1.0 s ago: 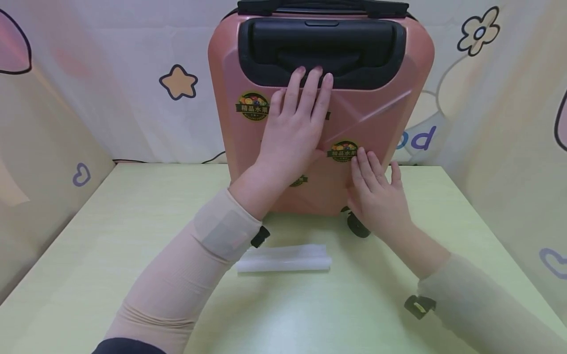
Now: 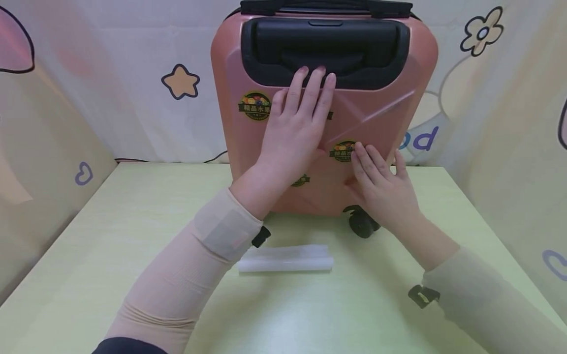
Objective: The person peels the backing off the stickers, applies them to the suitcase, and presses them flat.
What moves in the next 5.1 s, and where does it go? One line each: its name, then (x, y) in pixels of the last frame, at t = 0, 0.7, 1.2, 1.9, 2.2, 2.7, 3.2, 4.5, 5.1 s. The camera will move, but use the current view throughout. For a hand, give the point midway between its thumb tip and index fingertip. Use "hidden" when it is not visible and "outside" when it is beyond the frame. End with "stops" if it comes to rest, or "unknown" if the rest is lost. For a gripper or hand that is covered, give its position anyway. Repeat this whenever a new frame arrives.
right hand: (346, 170) (327, 173) (342, 166) (333, 169) (336, 168) (342, 168) (332, 169) (347, 169) (335, 177)

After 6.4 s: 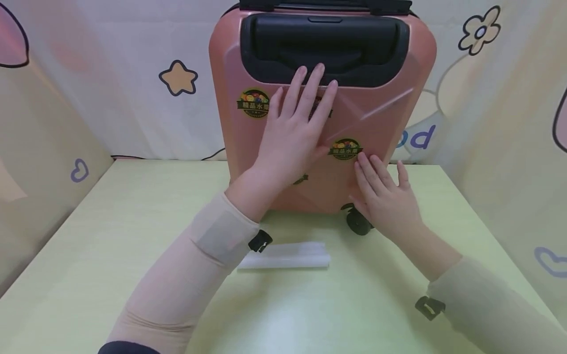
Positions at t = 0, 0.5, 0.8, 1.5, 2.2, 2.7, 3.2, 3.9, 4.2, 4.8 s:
white curled sticker backing sheet: (283, 257) (283, 257) (283, 257) (288, 258) (286, 257) (290, 259) (291, 258) (301, 267) stops
round black and yellow fruit sticker: hidden hidden hidden hidden (317, 245) (324, 240) (319, 231) (313, 225) (312, 228) (311, 230)
left hand: (333, 124) (321, 201) (304, 233) (304, 256) (305, 234) (306, 231) (310, 235) stops
right hand: (351, 180) (334, 217) (329, 234) (324, 248) (327, 232) (325, 222) (325, 224) (317, 239) stops

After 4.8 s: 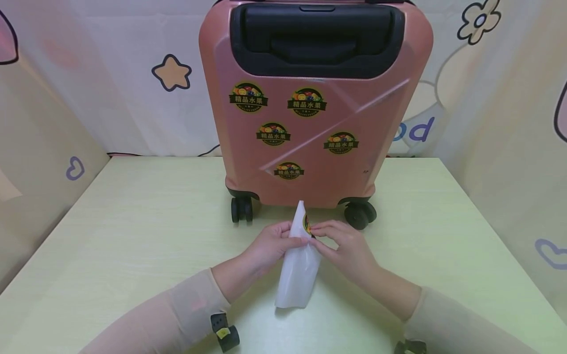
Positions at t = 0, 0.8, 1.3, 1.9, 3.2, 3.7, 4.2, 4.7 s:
white curled sticker backing sheet: (299, 261) (298, 261) (300, 262) (292, 261) (280, 242) (274, 248) (282, 263) (282, 263)
round black and yellow fruit sticker: (308, 225) (310, 227) (314, 228) (318, 229) (322, 234) (314, 229) stops
left hand: (309, 230) (311, 236) (311, 236) (309, 237) (290, 230) (315, 237) (320, 238) (321, 238)
right hand: (311, 235) (313, 236) (318, 237) (322, 236) (333, 226) (328, 226) (323, 228) (319, 230)

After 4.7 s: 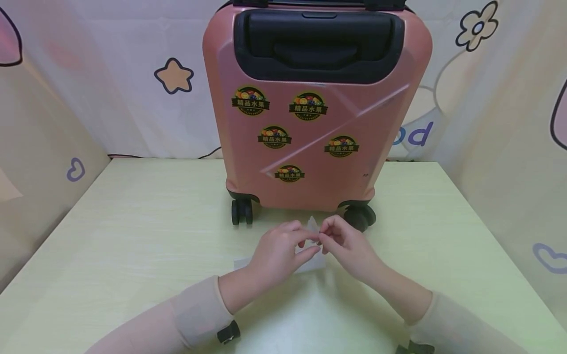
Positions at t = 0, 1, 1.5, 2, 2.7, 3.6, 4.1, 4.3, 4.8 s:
round black and yellow fruit sticker: (312, 230) (315, 218) (316, 216) (320, 211) (332, 191) (333, 178) stops
left hand: (321, 240) (305, 218) (304, 216) (304, 213) (305, 205) (313, 193) (314, 190) (314, 192) (311, 166)
right hand: (319, 232) (324, 223) (328, 220) (333, 217) (346, 197) (346, 185) stops

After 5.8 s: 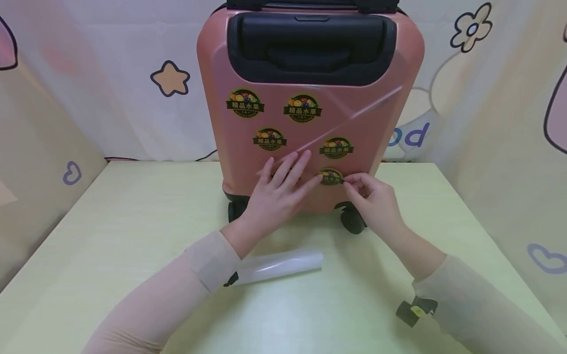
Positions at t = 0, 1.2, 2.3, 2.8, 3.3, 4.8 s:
left hand: (315, 186) (309, 100) (314, 98) stops
right hand: (343, 184) (343, 185) (336, 191) (316, 199) (324, 191) (328, 192)

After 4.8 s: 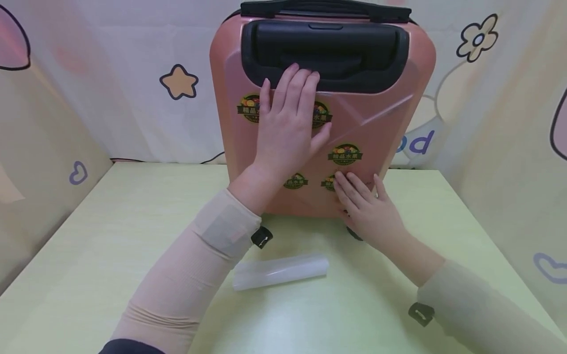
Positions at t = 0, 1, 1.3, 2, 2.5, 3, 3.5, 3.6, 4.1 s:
right hand: (335, 196) (340, 194) (325, 207) (343, 195) (328, 208) (343, 197) (328, 207) (326, 209) (344, 199)

